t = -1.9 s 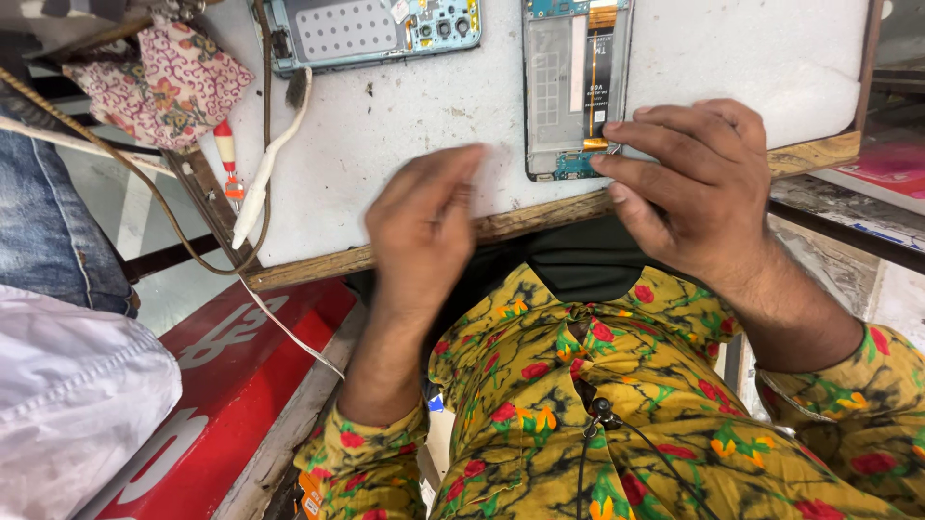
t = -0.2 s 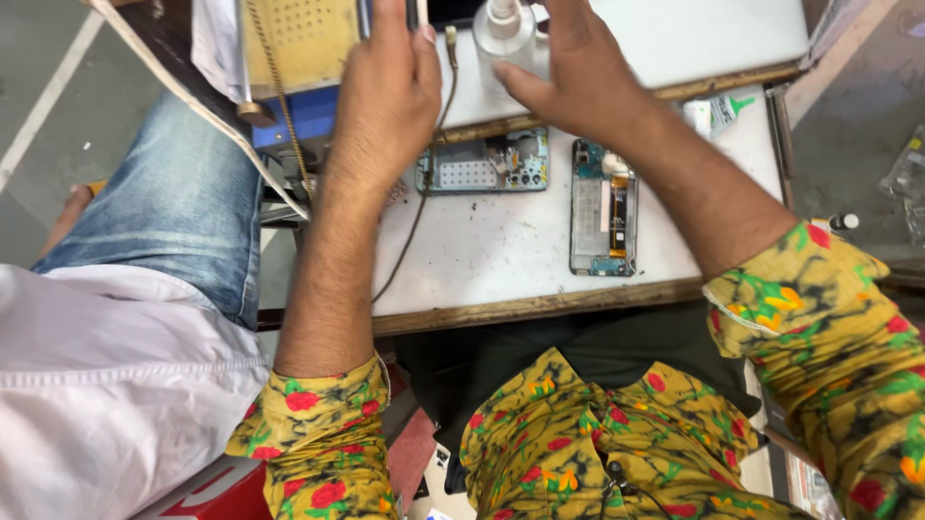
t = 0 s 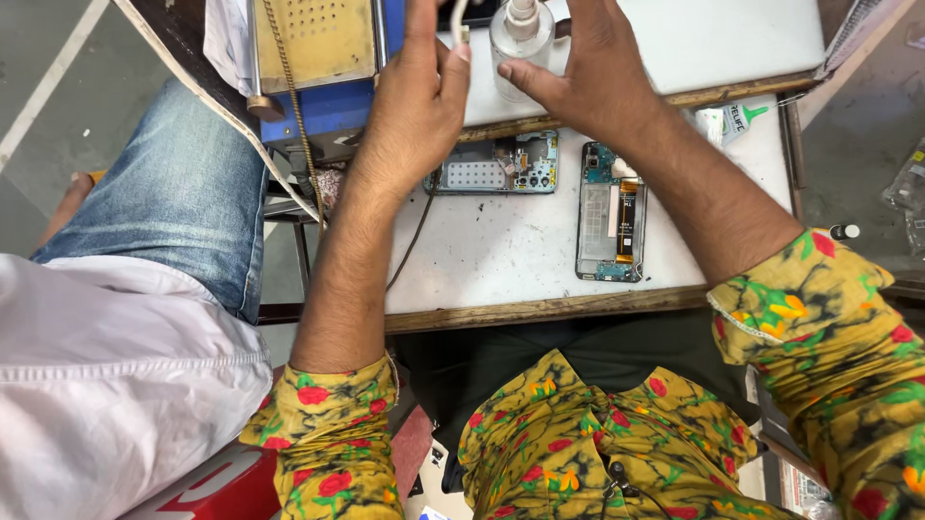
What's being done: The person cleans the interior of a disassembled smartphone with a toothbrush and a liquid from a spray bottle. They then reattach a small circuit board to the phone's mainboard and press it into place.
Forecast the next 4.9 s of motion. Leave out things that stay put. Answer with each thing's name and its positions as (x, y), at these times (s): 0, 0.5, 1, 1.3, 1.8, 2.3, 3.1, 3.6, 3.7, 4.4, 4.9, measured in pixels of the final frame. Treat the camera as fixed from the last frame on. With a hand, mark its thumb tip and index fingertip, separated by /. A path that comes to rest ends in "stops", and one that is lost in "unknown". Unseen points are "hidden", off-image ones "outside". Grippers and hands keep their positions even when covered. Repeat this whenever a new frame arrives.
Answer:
white toothbrush: (458, 26) (475, 59) (515, 215) (564, 279) (554, 268) (552, 272) (562, 275) (556, 276) (574, 276) (557, 276) (582, 284)
left hand: (463, 51)/outside (478, 66)/(483, 18) (506, 237)/(520, 198) (538, 290)/(567, 262) (536, 277)/(553, 262) (531, 283)/(550, 266) (540, 287)/(555, 274) (534, 291)/(549, 276) (539, 292)/(553, 277) (544, 292)/(555, 278) (553, 295)/(566, 279)

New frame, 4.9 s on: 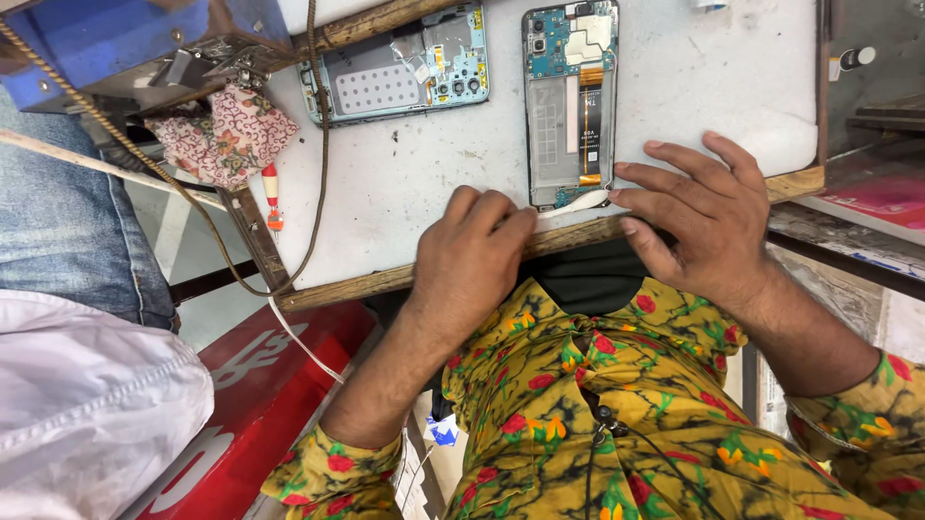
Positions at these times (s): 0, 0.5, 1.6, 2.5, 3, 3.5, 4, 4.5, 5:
white toothbrush: (542, 215) (520, 225) (338, 203) stops
left hand: (507, 236)/(520, 215) (503, 238)/(520, 219) (542, 216)/(569, 176) (566, 220)/(576, 199) (561, 225)/(581, 187) (599, 222)/(591, 202) (606, 215)/(601, 198) stops
right hand: (625, 215)/(621, 198) (628, 213)/(620, 186) (612, 218)/(610, 195) (638, 205)/(639, 183) (642, 200)/(640, 179) (653, 197)/(634, 179) stops

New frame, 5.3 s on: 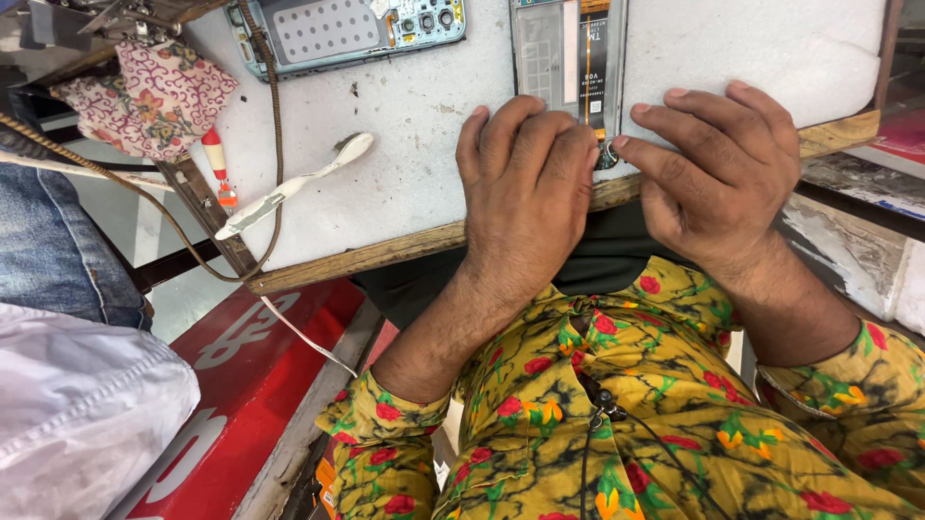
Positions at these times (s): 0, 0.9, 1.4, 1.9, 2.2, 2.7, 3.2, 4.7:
left hand: (592, 157)/(586, 132) (586, 169)/(584, 144) (581, 168)/(586, 145) (607, 163)/(595, 139) (617, 131)/(613, 110) (577, 173)/(577, 147) (584, 180)/(578, 152) (578, 169)/(577, 145)
right hand: (649, 149)/(623, 144) (638, 156)/(618, 156) (649, 156)/(616, 136) (661, 149)/(645, 147) (643, 155)/(624, 149) stops

